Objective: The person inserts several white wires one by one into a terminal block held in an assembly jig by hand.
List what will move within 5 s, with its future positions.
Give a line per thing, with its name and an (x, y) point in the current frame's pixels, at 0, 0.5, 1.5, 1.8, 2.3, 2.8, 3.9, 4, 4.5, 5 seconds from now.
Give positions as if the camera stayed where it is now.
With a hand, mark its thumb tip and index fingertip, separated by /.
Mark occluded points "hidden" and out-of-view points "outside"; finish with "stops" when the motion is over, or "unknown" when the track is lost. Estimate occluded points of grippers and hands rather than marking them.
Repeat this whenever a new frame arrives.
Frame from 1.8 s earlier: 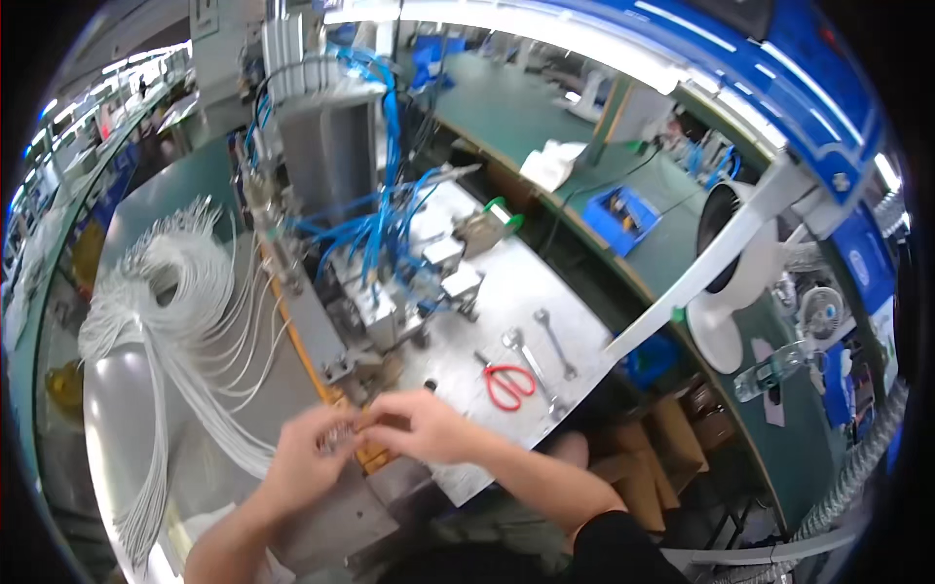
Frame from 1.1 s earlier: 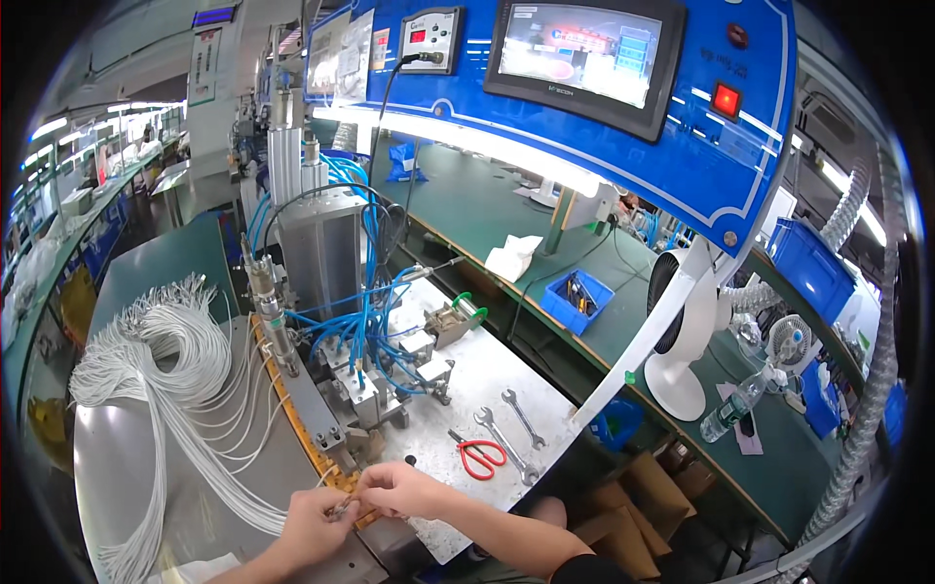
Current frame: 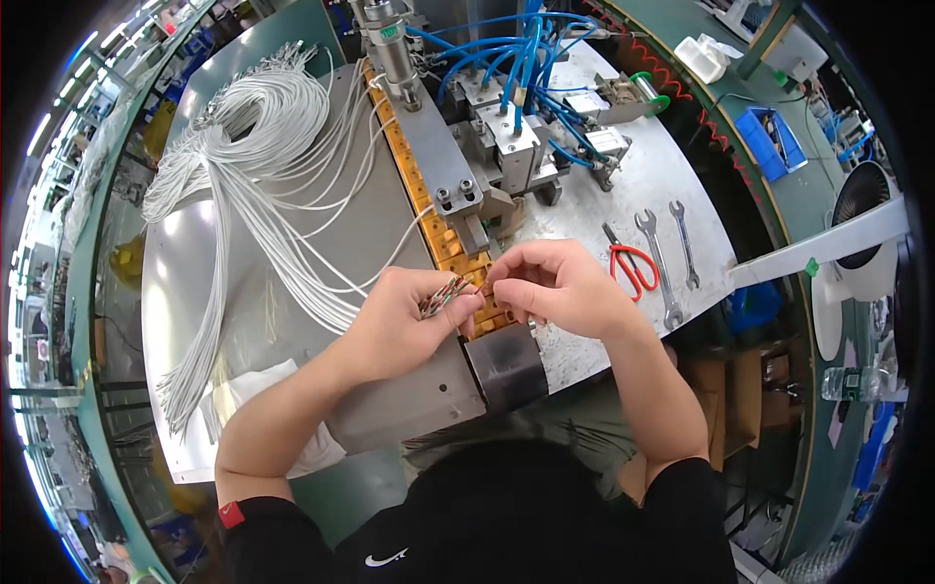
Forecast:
white wire: (467, 289) (475, 298) (477, 278) (480, 279) (458, 253) (427, 216) stops
white wire: hidden hidden hidden hidden hidden (475, 281) (487, 311) (488, 290) (474, 277) (463, 279)
left hand: (475, 305)/(471, 316) (477, 309)/(472, 310) (444, 288)/(447, 277) (441, 301)/(449, 286) (463, 294)/(471, 290) (467, 281)/(466, 287) (466, 325)/(464, 317) (464, 306)/(463, 297) (451, 297)/(460, 285) (459, 268)/(462, 263)
right hand: (499, 294)/(493, 294) (488, 300)/(488, 302) (506, 258)/(513, 268) (503, 263)/(512, 280) (491, 282)/(491, 282) (495, 285)/(492, 283) (508, 298)/(514, 308) (514, 283)/(519, 295) (505, 260)/(510, 272) (488, 277)/(488, 274)

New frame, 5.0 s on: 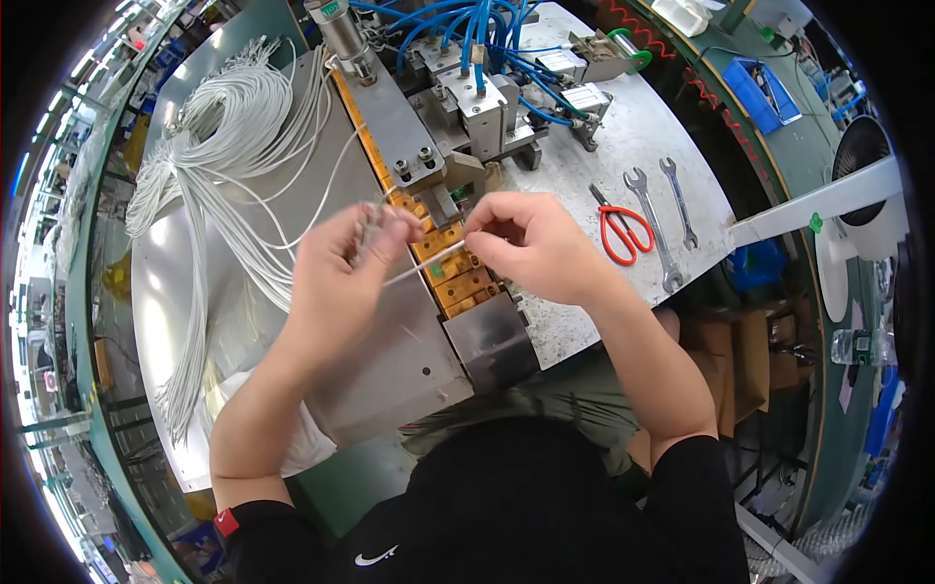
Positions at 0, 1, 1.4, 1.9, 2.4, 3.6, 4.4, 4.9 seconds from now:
bunch of white wires: (251, 263) (273, 275) (262, 286) (256, 277) (266, 275) (270, 281) (258, 287) (256, 279)
white wire: (438, 255) (382, 196) stops
white wire: hidden (447, 276) (468, 268) (455, 251) hidden (408, 224) stops
white wire: hidden hidden hidden hidden hidden (453, 275) (458, 259) (461, 250)
left hand: (429, 243)/(433, 238) (454, 294)/(453, 295) (447, 284)/(442, 277) (422, 282)/(431, 270) (441, 278)/(447, 267) (457, 287)/(457, 279) (436, 275)/(433, 268) (435, 261)/(442, 246)
right hand: (464, 250)/(465, 248) (473, 275)/(474, 279) (494, 259)/(501, 271) (483, 239)/(488, 253) (466, 256)/(467, 256) (473, 274)/(471, 271) (488, 245)/(495, 260) (502, 216)/(500, 228)

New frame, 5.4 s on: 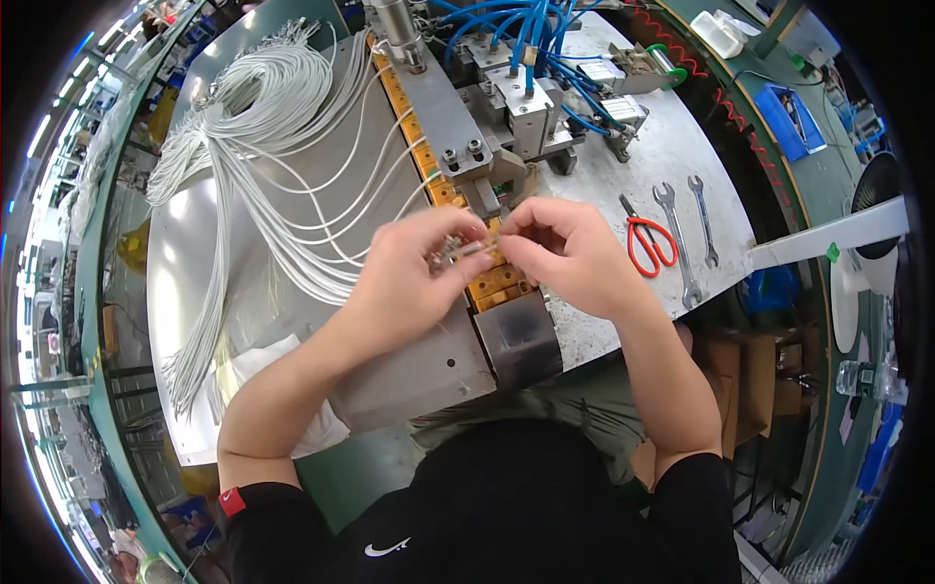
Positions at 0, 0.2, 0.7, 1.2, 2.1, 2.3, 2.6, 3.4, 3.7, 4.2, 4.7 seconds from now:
white wire: (470, 248) (442, 215) (442, 215) (442, 215) (442, 215) (442, 215) (442, 215) (442, 215) hidden hidden hidden
white wire: hidden hidden (475, 264) (477, 263) (481, 263) (482, 271) (481, 282) (477, 242) (483, 246) (469, 247) (439, 216)
left hand: (471, 241)/(470, 237) (475, 260)/(471, 268) (478, 273)/(476, 264) (480, 275)/(478, 268) (483, 275)/(484, 277) (484, 283)/(482, 285) (483, 291)/(483, 289) (458, 259)/(455, 250) (456, 258)/(463, 247) (458, 232)/(459, 224) (482, 274)/(476, 279)
right hand: (504, 246)/(503, 247) (509, 251)/(511, 252) (494, 261)/(492, 260) (502, 266)/(499, 266) (504, 264)/(501, 269) (502, 265)/(502, 272) (502, 278)/(505, 282) (510, 225)/(519, 237) (524, 224)/(523, 236) (501, 238)/(501, 234) (505, 264)/(504, 263)

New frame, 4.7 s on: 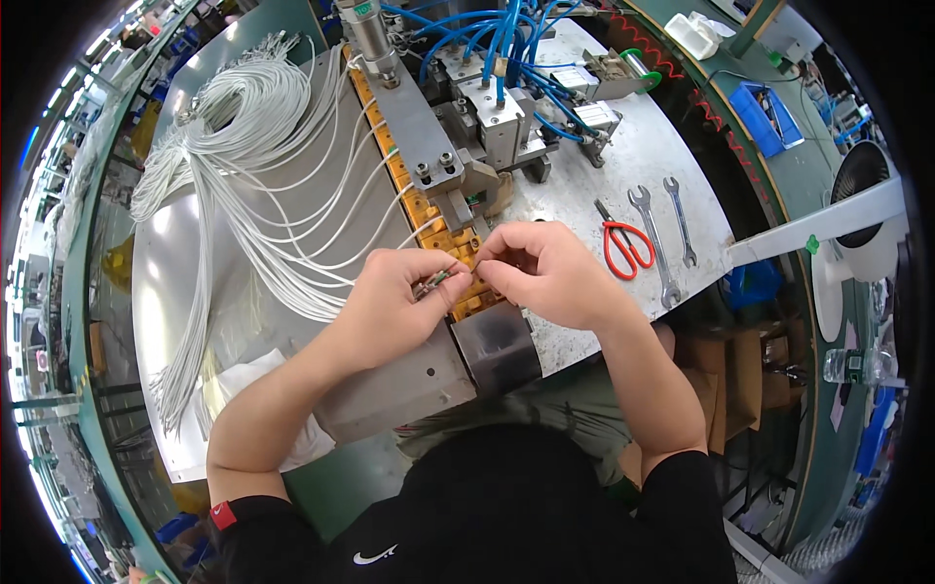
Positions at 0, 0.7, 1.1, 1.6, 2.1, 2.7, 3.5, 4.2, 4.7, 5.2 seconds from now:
bunch of white wires: (275, 272) (269, 280) (258, 270) (267, 270) (262, 263) (253, 270) (266, 269) (272, 274) stops
white wire: (459, 269) (476, 293) (462, 251) (465, 258) (435, 290) (453, 260) (399, 192) stops
white wire: hidden hidden hidden hidden hidden hidden (453, 261) (458, 279) stops
left hand: (463, 283)/(457, 288) (463, 299)/(461, 292) (439, 265)/(434, 255) (445, 264)/(449, 260) (435, 246)/(440, 248) (446, 282)/(449, 274) (453, 278)/(447, 277) (461, 287)/(457, 281) (462, 284)/(458, 277) (465, 296)/(466, 292)
right hand: (485, 272)/(485, 272) (493, 281)/(504, 288) (493, 231)/(501, 245) (484, 251)/(489, 257) (465, 266)/(469, 262) (477, 276)/(480, 269) (482, 264)/(480, 264) (483, 276)/(480, 276) stops

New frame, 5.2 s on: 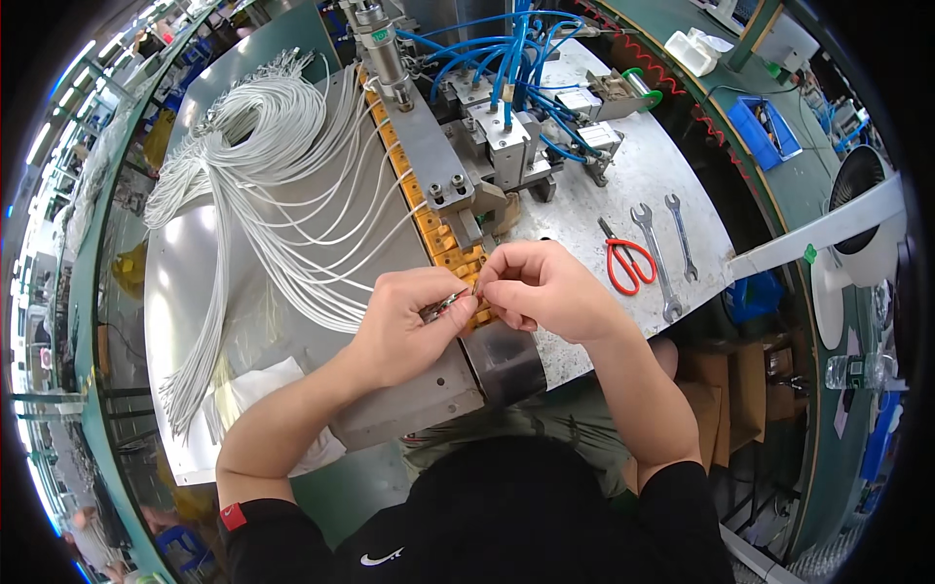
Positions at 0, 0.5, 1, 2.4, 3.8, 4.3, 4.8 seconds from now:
white wire: (466, 293) (481, 282) (470, 271) (436, 241) stops
white wire: hidden hidden hidden (468, 293) (470, 270) (473, 272) (460, 272)
left hand: (472, 310)/(473, 306) (456, 297)/(454, 290) (442, 285)/(450, 272) (469, 303)/(472, 293) (448, 282)/(441, 275) (443, 288)/(446, 281) (445, 266)/(456, 248)
right hand: (488, 290)/(485, 294) (509, 269)/(513, 283) (496, 258)/(504, 269) (491, 294)/(489, 293) (500, 255)/(505, 258) (501, 246)/(507, 261) (479, 273)/(479, 272)

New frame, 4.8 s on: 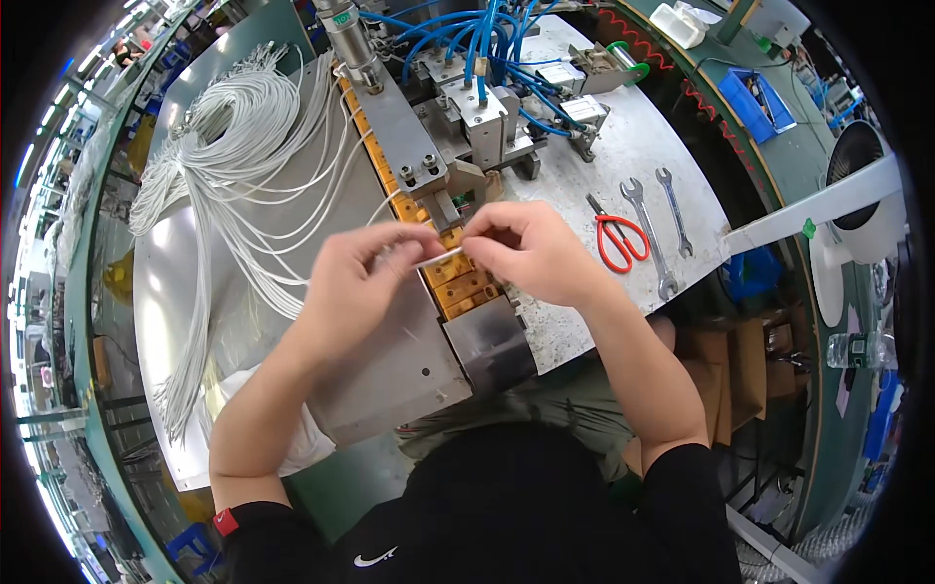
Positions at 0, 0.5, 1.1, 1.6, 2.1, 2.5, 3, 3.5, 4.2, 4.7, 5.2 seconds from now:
bunch of white wires: (253, 273) (263, 282) (267, 278) (267, 278) (249, 279) (250, 278) (259, 267) (248, 254) (266, 267) (259, 259) (265, 265)
white wire: (441, 257) (386, 197) (386, 197) (386, 197) (386, 197) hidden hidden hidden hidden hidden hidden
white wire: hidden (451, 273) (455, 276) (457, 286) (451, 252) (449, 257) (444, 256) (439, 255) (411, 229) stops
left hand: (425, 251)/(436, 232) (452, 284)/(455, 278) (452, 293)/(453, 289) (458, 299)/(458, 295) (428, 269)/(428, 260) (419, 265)/(431, 245) (428, 270)/(440, 268) (412, 237)/(417, 230) (451, 284)/(450, 284) (451, 283)/(448, 291) (442, 287)/(438, 283)
right hand: (461, 257)/(462, 256) (476, 268)/(476, 272) (473, 279)/(471, 280) (472, 283)/(478, 289) (482, 232)/(491, 246) (500, 216)/(505, 231) (454, 258)/(456, 261) (468, 249)/(469, 252) (467, 273)/(467, 273) (470, 275)/(471, 279) (489, 268)/(496, 281)

